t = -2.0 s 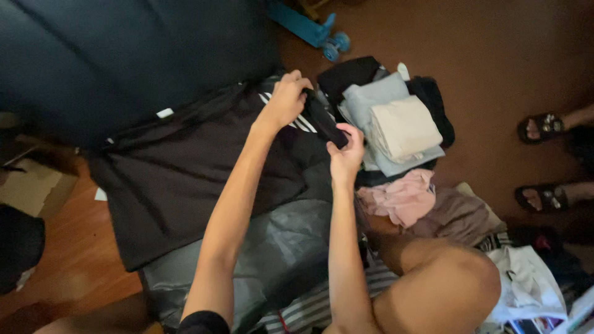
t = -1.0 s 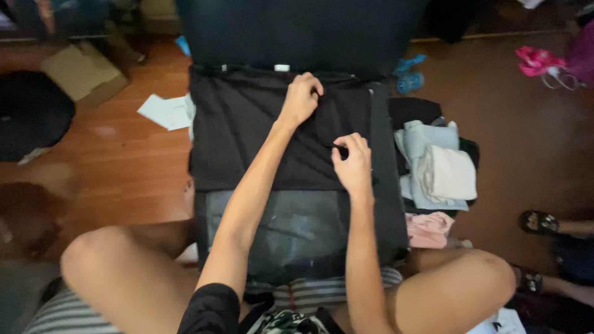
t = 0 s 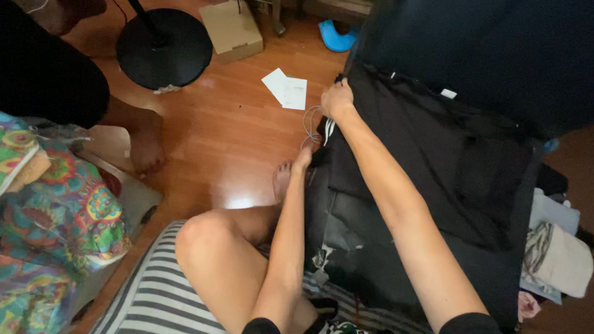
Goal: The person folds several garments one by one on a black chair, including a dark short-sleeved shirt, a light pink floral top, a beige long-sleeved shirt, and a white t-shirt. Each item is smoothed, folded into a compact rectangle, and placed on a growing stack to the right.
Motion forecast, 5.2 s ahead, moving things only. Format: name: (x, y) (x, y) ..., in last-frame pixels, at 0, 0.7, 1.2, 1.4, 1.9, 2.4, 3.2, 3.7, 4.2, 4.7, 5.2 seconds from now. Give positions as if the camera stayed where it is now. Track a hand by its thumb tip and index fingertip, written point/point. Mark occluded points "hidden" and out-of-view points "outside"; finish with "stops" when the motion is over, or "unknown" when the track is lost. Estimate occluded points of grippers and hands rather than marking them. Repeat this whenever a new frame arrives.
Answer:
dark shirt with white stripes and blue panel: (427, 158) (438, 159) (451, 168) (459, 167) (455, 174) (457, 177) (446, 170) (447, 175) (479, 181) (436, 178) (424, 168)
left hand: (315, 150)/(316, 148) (328, 122)/(330, 106) (387, 150)/(392, 140) (369, 169)/(379, 148) (374, 174)/(395, 156) (412, 189)/(438, 184) (522, 265)/(540, 239) (527, 260)/(543, 247) (540, 256)/(551, 239) (384, 197)/(383, 183) (365, 196)/(361, 176)
right hand: (320, 108)/(329, 93) (356, 78)/(344, 55) (407, 104)/(408, 91) (408, 118)/(401, 110) (415, 137)/(407, 124) (437, 137)/(436, 120) (530, 175)/(534, 171) (536, 167)/(539, 168) (591, 164)/outside (437, 94)/(443, 96) (404, 100)/(419, 79)

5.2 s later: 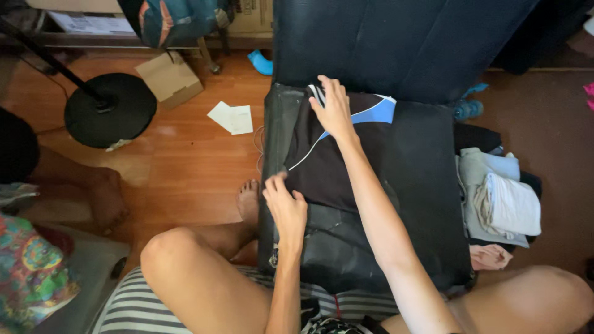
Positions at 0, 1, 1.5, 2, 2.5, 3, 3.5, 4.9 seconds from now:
dark shirt with white stripes and blue panel: (336, 153) (346, 165) (346, 178) (349, 184) (351, 192) (355, 196) (358, 195) (362, 204)
left hand: (294, 191)/(286, 174) (330, 223)/(325, 198) (320, 239)/(331, 214) (319, 243)/(325, 230) (322, 272)/(335, 241) (328, 262)/(337, 241) (332, 250)/(335, 240) (342, 260)/(356, 232)
right hand: (312, 99)/(320, 78) (363, 208)/(362, 188) (366, 226)/(363, 202) (371, 260)/(365, 224) (375, 273)/(375, 245) (386, 260)/(380, 250) (383, 258)/(381, 248) (393, 241)/(395, 234)

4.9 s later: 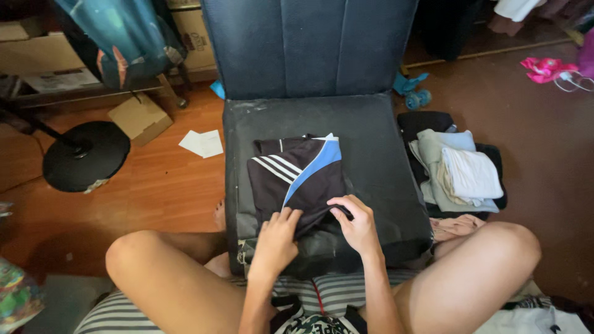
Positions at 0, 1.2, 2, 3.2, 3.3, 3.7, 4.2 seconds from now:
dark shirt with white stripes and blue panel: (299, 182) (299, 160) (293, 161) (292, 168) stops
left hand: (293, 237)/(300, 209) (268, 139)/(258, 131) (281, 152)/(279, 139) (258, 151)/(252, 141) (258, 152)/(255, 144) (256, 151)/(252, 146) (285, 158)/(280, 141)
right hand: (333, 209)/(332, 201) (324, 132)/(328, 125) (301, 150)/(300, 137) (322, 147)/(325, 135) (320, 146)/(324, 138) (327, 145)/(332, 143) (298, 153)/(300, 132)

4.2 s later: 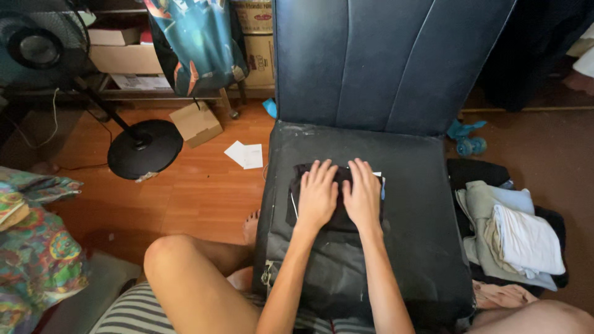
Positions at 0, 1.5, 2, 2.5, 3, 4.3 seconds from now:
dark shirt with white stripes and blue panel: (339, 198) (338, 198) (338, 197) (338, 197) (338, 200) (352, 215)
right hand: (346, 182)/(352, 163) (347, 188)/(353, 168) (345, 192)/(352, 173) (345, 192)/(352, 173) (345, 193)/(352, 175) (387, 212)/(401, 210)

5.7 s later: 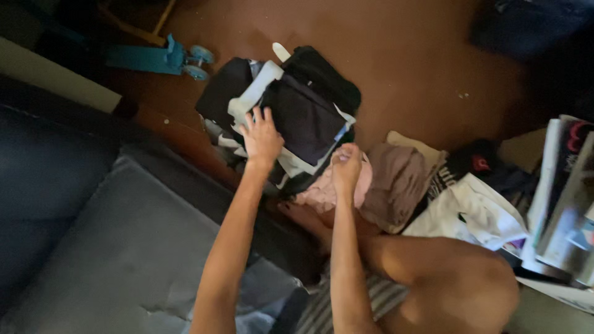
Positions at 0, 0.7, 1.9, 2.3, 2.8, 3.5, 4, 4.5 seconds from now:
dark shirt with white stripes and blue panel: (303, 119) (275, 117) stops
light pink floral top: (330, 187) (329, 226) outside outside outside outside outside outside
left hand: (275, 135)/(264, 110) (309, 198)/(307, 173) outside outside outside outside outside outside
right hand: (335, 156)/(343, 147) (362, 162)/(358, 169) outside outside outside outside outside outside

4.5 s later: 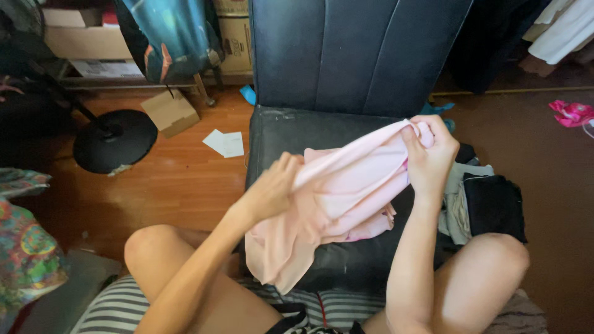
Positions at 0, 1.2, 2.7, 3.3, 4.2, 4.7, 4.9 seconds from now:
light pink floral top: (329, 199) (332, 181) outside (349, 220) (332, 210) (332, 211) (340, 208)
left hand: (288, 189)/(304, 161) (256, 139)/(261, 133) outside (277, 109)/(273, 112) (248, 166)/(251, 164) (334, 151)/(336, 149) (400, 175)/(408, 173)
right hand: (407, 130)/(414, 126) (421, 127)/(416, 108) outside (425, 120)/(430, 115) (394, 156)/(403, 144) (438, 186)/(435, 190) (443, 203)/(441, 211)

